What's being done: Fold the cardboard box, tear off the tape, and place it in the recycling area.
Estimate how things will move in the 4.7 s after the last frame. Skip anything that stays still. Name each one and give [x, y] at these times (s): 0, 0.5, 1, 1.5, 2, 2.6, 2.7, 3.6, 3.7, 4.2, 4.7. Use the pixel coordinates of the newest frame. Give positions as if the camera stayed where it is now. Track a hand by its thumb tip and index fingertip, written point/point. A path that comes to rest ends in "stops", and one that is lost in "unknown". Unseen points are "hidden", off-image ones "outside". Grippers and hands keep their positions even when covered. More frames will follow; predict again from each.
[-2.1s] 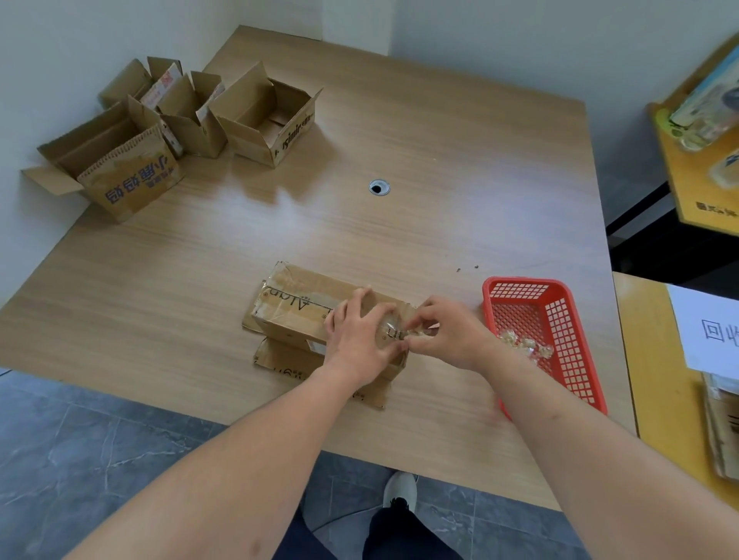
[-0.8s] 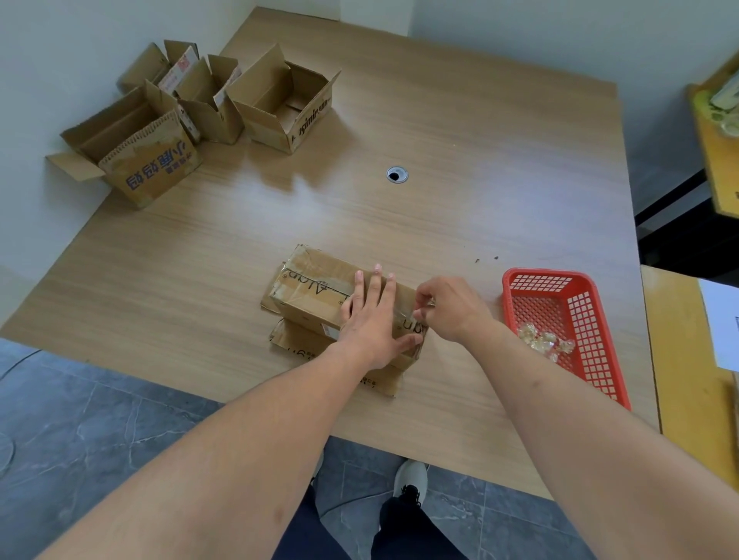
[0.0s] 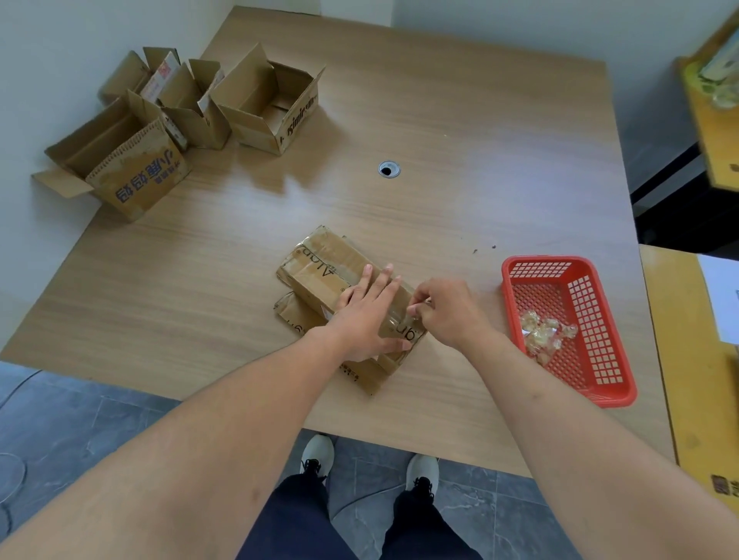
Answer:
Algn cardboard box: [344, 294] [405, 271] [421, 303] stops
clear packing tape strip: [406, 312] [392, 307] [381, 309] [368, 314] [377, 314] [374, 316] [376, 317] [383, 315] [380, 313] [406, 298] [397, 305]
left hand: [410, 346]/[398, 275] [385, 315]/[371, 258] [365, 327]/[378, 284] [370, 323]/[364, 286] [371, 327]/[362, 284] [371, 335]/[362, 289] [371, 334]/[361, 289] [375, 332]/[365, 285] stops
right hand: [412, 310]/[412, 312] [395, 305]/[399, 316] [390, 304]/[393, 305] [382, 325]/[365, 320] [378, 326]/[378, 307] [374, 311]/[380, 314] [383, 312]/[392, 317] [377, 326]/[370, 308] [375, 319]/[376, 311] [420, 284]/[421, 286] [390, 310]/[400, 284]

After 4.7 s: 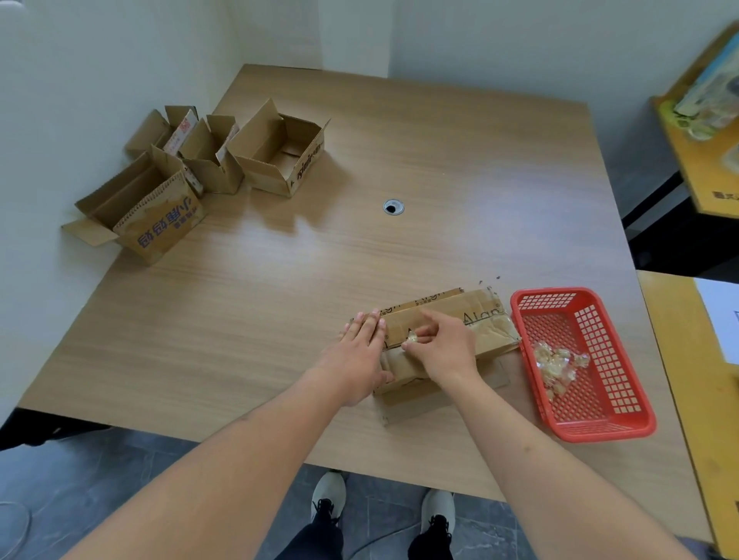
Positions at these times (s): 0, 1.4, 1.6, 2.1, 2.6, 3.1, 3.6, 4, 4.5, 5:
clear packing tape strip: [411, 339] [441, 330] [435, 332] [429, 335] [444, 332] [443, 336] [458, 328] [453, 331] [465, 329] [485, 322]
left hand: [392, 370]/[380, 316] [403, 371]/[396, 323] [411, 365]/[414, 326] [415, 361]/[418, 326] [424, 356]/[417, 325] [429, 356]/[419, 330] [440, 358]/[417, 336] [448, 354]/[444, 318] stops
right hand: [404, 345]/[413, 319] [446, 330]/[444, 332] [440, 337]/[440, 335] [430, 338]/[428, 341] [444, 338]/[443, 335] [445, 336]/[450, 332] [460, 335]/[464, 328] [448, 334]/[450, 322] [460, 336]/[459, 317] [494, 319]/[493, 318]

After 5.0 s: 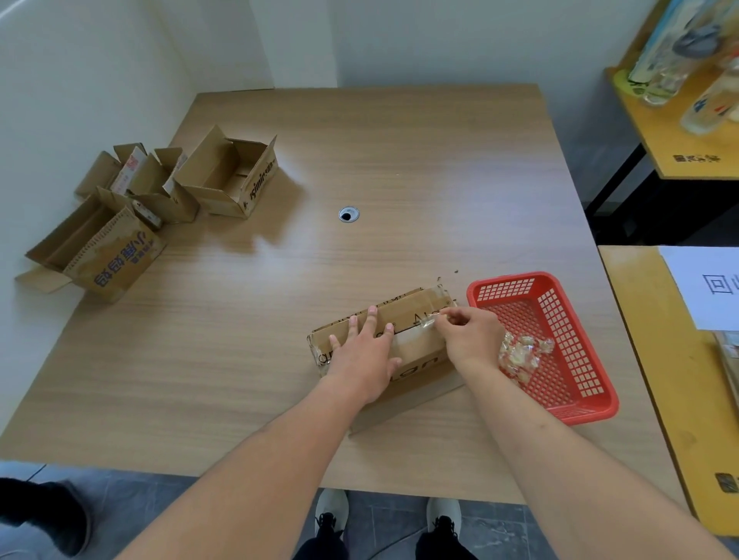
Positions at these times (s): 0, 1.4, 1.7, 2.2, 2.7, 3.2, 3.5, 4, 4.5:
clear packing tape strip: [431, 320] [431, 326] [425, 324] [448, 312] [445, 318] [457, 314] [473, 313] [454, 321] [455, 316]
left hand: [398, 357]/[389, 324] [388, 359]/[390, 324] [396, 358]/[417, 317] [407, 349]/[418, 322] [416, 353]/[422, 308] [429, 348]/[426, 312] [422, 350]/[422, 316] [447, 339]/[437, 303] [450, 339]/[446, 307]
right hand: [438, 316]/[437, 315] [432, 326]/[425, 316] [429, 324]/[429, 322] [451, 316]/[453, 308] [447, 326]/[450, 310] [466, 307]/[468, 317] [494, 303]/[495, 307] [459, 329]/[461, 314] [455, 325]/[456, 327]

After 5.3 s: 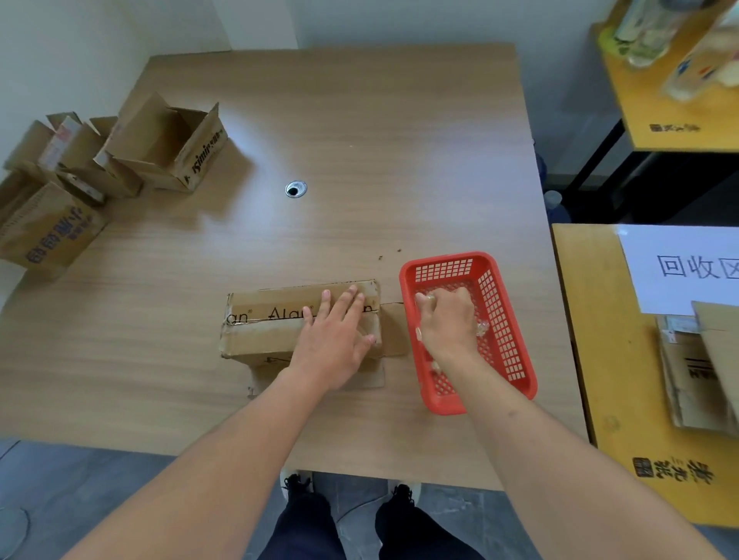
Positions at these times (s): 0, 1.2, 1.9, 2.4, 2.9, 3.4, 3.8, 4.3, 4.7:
Algn cardboard box: [303, 326] [302, 320] [307, 318] [298, 322] [255, 318] [275, 329] [271, 332] [275, 333] [273, 341]
clear packing tape strip: [426, 300] [475, 326] stops
left hand: [372, 334]/[361, 292] [254, 364]/[241, 357] [232, 364]/[264, 330] [225, 348]/[206, 352] [168, 285]/[132, 254] [239, 324]/[230, 292] [267, 333]/[270, 304] [231, 341]/[219, 310] [234, 362]/[199, 328]
right hand: [424, 293]/[429, 309] [336, 312]/[345, 253] [341, 311]/[360, 251] [391, 277]/[394, 273] [336, 309]/[370, 256] [337, 320]/[357, 305] [275, 344]/[291, 305] [296, 358]/[315, 308] [302, 356]/[349, 314]

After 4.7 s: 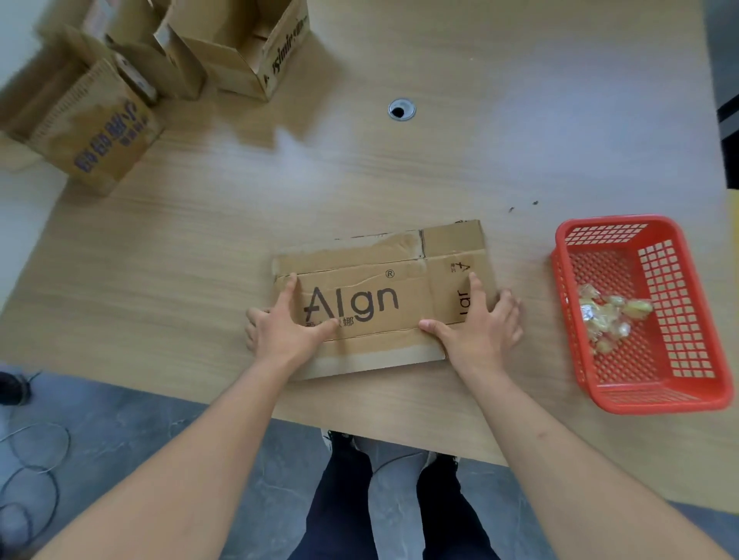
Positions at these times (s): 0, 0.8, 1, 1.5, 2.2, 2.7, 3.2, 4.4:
Algn cardboard box: [385, 299] [402, 321] [502, 378] outside outside outside outside outside
left hand: [340, 320]/[294, 274] [301, 351]/[264, 233] [353, 390]/[322, 225] outside outside outside outside outside
right hand: [419, 321]/[477, 276] [496, 407]/[567, 336] [628, 519]/outside unknown

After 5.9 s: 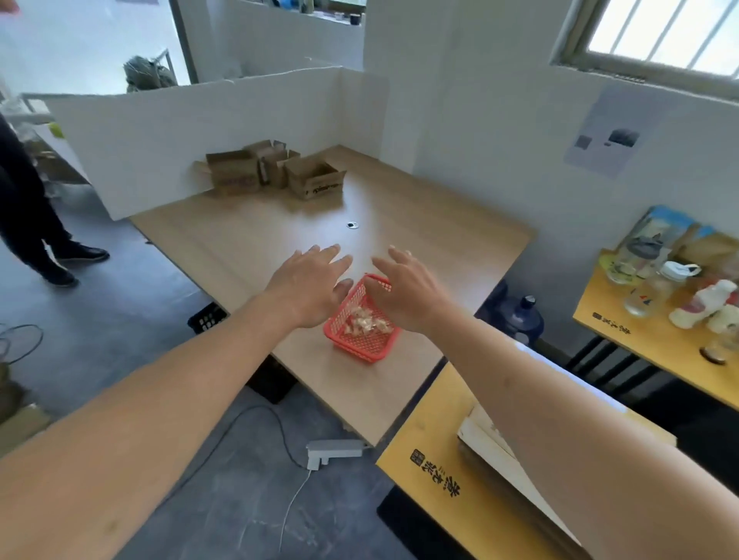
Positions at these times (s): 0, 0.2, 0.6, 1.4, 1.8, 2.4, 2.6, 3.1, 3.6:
cardboard box with blue Chinese lettering: [233, 172] [233, 172] [233, 172] [233, 172] [233, 172] [238, 170] [238, 175] [240, 197] [264, 229]
left hand: [349, 278]/[348, 254] [277, 254]/[280, 233] [205, 202]/[210, 188] [217, 166]/[222, 160] [210, 165]/[216, 159] [202, 170]/[212, 168] [203, 166]/[215, 162] [224, 174]/[235, 168] [246, 204]/[263, 199]
right hand: [367, 278]/[374, 259] [288, 256]/[302, 242] [218, 202]/[235, 198] [224, 170]/[235, 174] [215, 163]/[229, 164] [220, 168]/[227, 174] [221, 180]/[228, 177] [226, 199]/[241, 189] [243, 232]/[265, 220]

